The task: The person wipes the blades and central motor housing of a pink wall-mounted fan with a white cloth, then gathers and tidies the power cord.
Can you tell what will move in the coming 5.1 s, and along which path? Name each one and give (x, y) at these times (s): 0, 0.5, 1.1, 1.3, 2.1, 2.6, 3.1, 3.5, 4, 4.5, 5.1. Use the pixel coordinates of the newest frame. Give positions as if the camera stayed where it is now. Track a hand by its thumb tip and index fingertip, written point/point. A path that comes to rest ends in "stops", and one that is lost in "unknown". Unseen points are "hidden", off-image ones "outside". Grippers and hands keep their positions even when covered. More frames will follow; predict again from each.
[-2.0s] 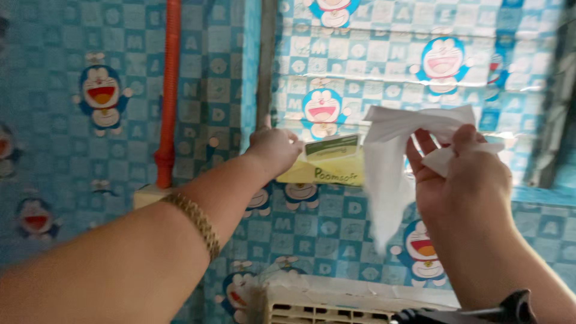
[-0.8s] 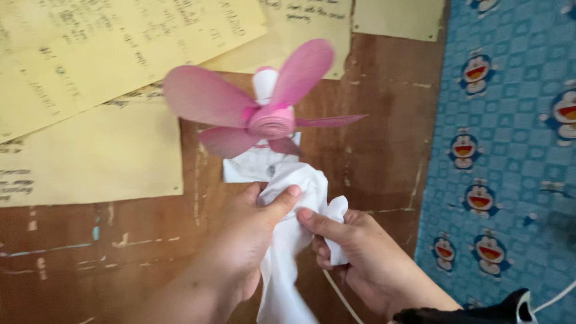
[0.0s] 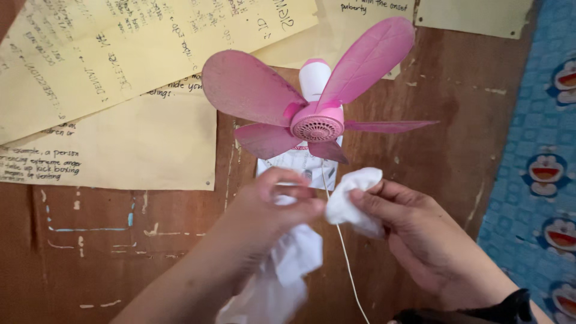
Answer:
pink five-blade fan: (317, 123) (317, 123) (317, 123) (342, 78) (334, 62) (329, 69) (323, 85) (328, 90) (327, 89) (327, 97) (322, 97)
crumpled white wipe: (355, 202) (376, 210) (394, 142) (370, 87) (371, 66) (348, 55) (361, 38) (357, 6) outside outside (368, 59)
long white tissue sheet: (281, 274) (317, 260) (299, 183) (319, 162) (321, 141) (308, 136) (305, 141) (305, 144) (306, 152) (310, 159) (306, 151)
left hand: (313, 202)/(307, 188) (363, 201)/(355, 203) (327, 103)/(313, 78) (369, 58)/(357, 34) (352, 27)/(341, 36) (332, 12)/outside (332, 19)/outside (326, 25)/outside (326, 55)/(338, 5) (323, 62)/(332, 12) (315, 64)/(321, 25)
right hand: (363, 190)/(349, 190) (386, 162)/(376, 165) (414, 131)/(387, 129) (411, 76)/(373, 78) (363, 63)/(367, 49) (337, 60)/(344, 37) (347, 41)/(353, 18) (341, 21)/(349, 8) outside (372, 17)/outside (381, 59)/(377, 46)

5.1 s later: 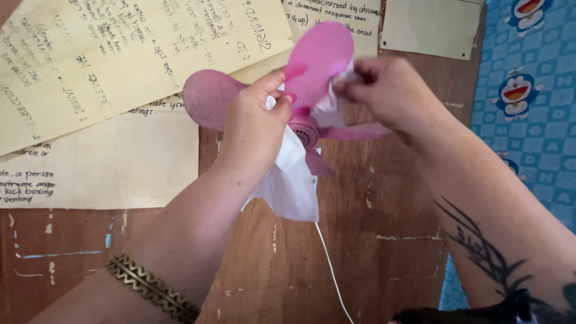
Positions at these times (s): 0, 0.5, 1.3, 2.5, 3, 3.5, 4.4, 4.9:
crumpled white wipe: (334, 97) (361, 86) (318, 114) (316, 118) (521, 226) outside (575, 300) (427, 305)
long white tissue sheet: (286, 176) (283, 175) (275, 183) (286, 186) (316, 178) (480, 302) (528, 295) (354, 284)
white power cord with plug: (331, 270) (331, 270) (331, 270) (331, 270) (331, 270) outside outside (275, 247)
left hand: (289, 102)/(292, 72) (290, 99)/(299, 76) (298, 101)/(299, 100) (301, 103)/(302, 104) (309, 141)/(298, 127) (516, 278)/(507, 262) (566, 269)/(561, 268) (369, 237)/(366, 237)
right hand: (343, 97)/(340, 87) (359, 89)/(362, 84) (300, 139)/(292, 126) (311, 140)/(308, 125) (525, 240)/(539, 241) outside outside/(569, 267) (416, 276)/(412, 276)

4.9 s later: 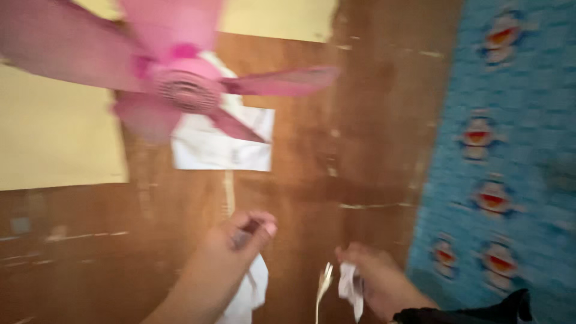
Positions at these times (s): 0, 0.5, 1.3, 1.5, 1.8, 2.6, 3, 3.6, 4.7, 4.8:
pink five-blade fan: (187, 87) (187, 87) (180, 101) (178, 101) (176, 101) (167, 100) (168, 101) (163, 102) stops
crumpled white wipe: (351, 288) (271, 124) (184, 73) (180, 82) (221, 78) (202, 79) (227, 87) (170, 86) (227, 49) (189, 72)
long white tissue sheet: (248, 290) (112, 273) (165, 215) (171, 215) (161, 216) (167, 207) (159, 211) stops
left hand: (270, 230)/(273, 228) (130, 138)/(151, 155) (126, 81)/(179, 121) (131, 84)/(180, 128) (126, 84)/(176, 123) (123, 75)/(171, 107) (123, 76)/(169, 112) (118, 73)/(168, 110) (130, 78)/(169, 116) (124, 73)/(167, 108)
right hand: (343, 257)/(340, 256) (287, 117)/(303, 96) (186, 70)/(189, 71) (186, 79)/(190, 74) (212, 69)/(208, 68) (192, 81)/(205, 68) (215, 84)/(225, 86) (174, 90)/(179, 82) (231, 37)/(225, 15) (194, 56)/(191, 40)

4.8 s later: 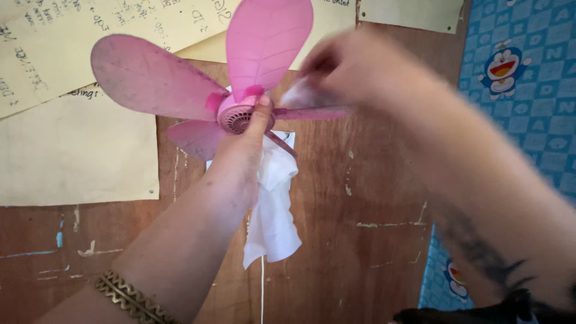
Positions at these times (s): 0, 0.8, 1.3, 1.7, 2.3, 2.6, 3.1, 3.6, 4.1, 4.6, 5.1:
pink five-blade fan: (246, 114) (243, 117) (236, 112) (240, 105) (236, 108) (241, 109) (236, 107) (239, 108) (228, 101) (220, 94) (225, 95)
crumpled white wipe: (303, 95) (301, 113) (348, 84) (389, 111) (377, 115) (339, 72) (307, 88) (364, 69) (304, 60) (269, 84) (288, 74)
long white tissue sheet: (273, 205) (272, 209) (265, 204) (264, 197) (261, 201) (266, 204) (265, 201) (266, 195) (264, 197) (260, 188) (258, 185)
left hand: (264, 96)/(275, 122) (265, 99)/(275, 114) (257, 96)/(269, 124) (262, 93)/(264, 116) (259, 90)/(267, 121) (263, 92)/(277, 119) (256, 89)/(277, 120) (255, 85)/(279, 129) (242, 79)/(268, 117) (241, 75)/(261, 114) (258, 78)/(264, 110)
right hand: (313, 83)/(306, 69) (294, 110)/(301, 123) (335, 74)/(334, 75) (363, 106)/(356, 97) (373, 115)/(368, 110) (331, 62)/(322, 53) (308, 90)/(295, 86) (358, 57)/(346, 53) (303, 51)/(289, 42) (274, 86)/(261, 81) (273, 58)/(263, 49)

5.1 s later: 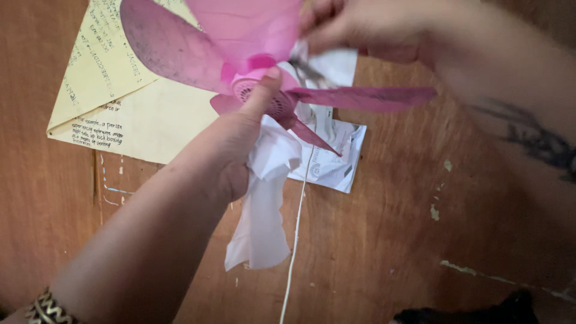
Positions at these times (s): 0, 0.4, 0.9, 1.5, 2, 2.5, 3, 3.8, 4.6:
pink five-blade fan: (264, 91) (270, 95) (256, 95) (260, 90) (267, 76) (257, 73) (252, 101) (256, 106) (267, 104)
crumpled white wipe: (324, 66) (311, 61) (314, 82) (447, 67) (311, 108) (330, 112) (346, 206) (330, 164) hidden
long white tissue sheet: (264, 193) (257, 202) (238, 199) (247, 201) (268, 181) (249, 175) (225, 198) (235, 229) (259, 223)
left hand: (272, 71)/(290, 109) (272, 74)/(291, 108) (243, 66)/(268, 97) (238, 60)/(272, 110) (251, 39)/(297, 109) (244, 40)/(275, 97) (237, 81)/(268, 126) (270, 189)/(267, 170) (267, 169)/(262, 155)
right hand: (303, 47)/(295, 37) (283, 47)/(275, 36) (304, 86)/(295, 84) (414, 58)/(425, 56) (319, 74)/(313, 70) (328, 84)/(330, 84) (347, 175)/(342, 180) (319, 149)/(327, 153) (279, 112)/(281, 87)

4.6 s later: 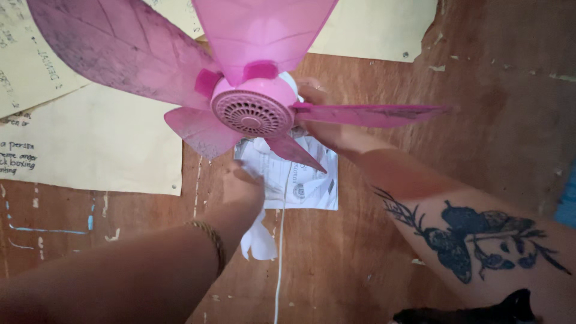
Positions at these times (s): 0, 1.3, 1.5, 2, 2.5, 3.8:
pink five-blade fan: (256, 106) (286, 66) (281, 67) (283, 75) (282, 34) (263, 49)
long white tissue sheet: (258, 238) (249, 222) (247, 223) (249, 217) (248, 212) (187, 255)
left hand: (260, 179)/(250, 162) (278, 159)/(262, 141) (275, 159)/(260, 143) (272, 155)/(264, 139) (274, 152)/(260, 138) (238, 169)/(241, 166)
right hand: (279, 115)/(279, 88) (284, 110)/(287, 86) (285, 110)/(290, 86) (292, 90)/(297, 67) (295, 62)/(301, 39) (452, 87)/(484, 71)

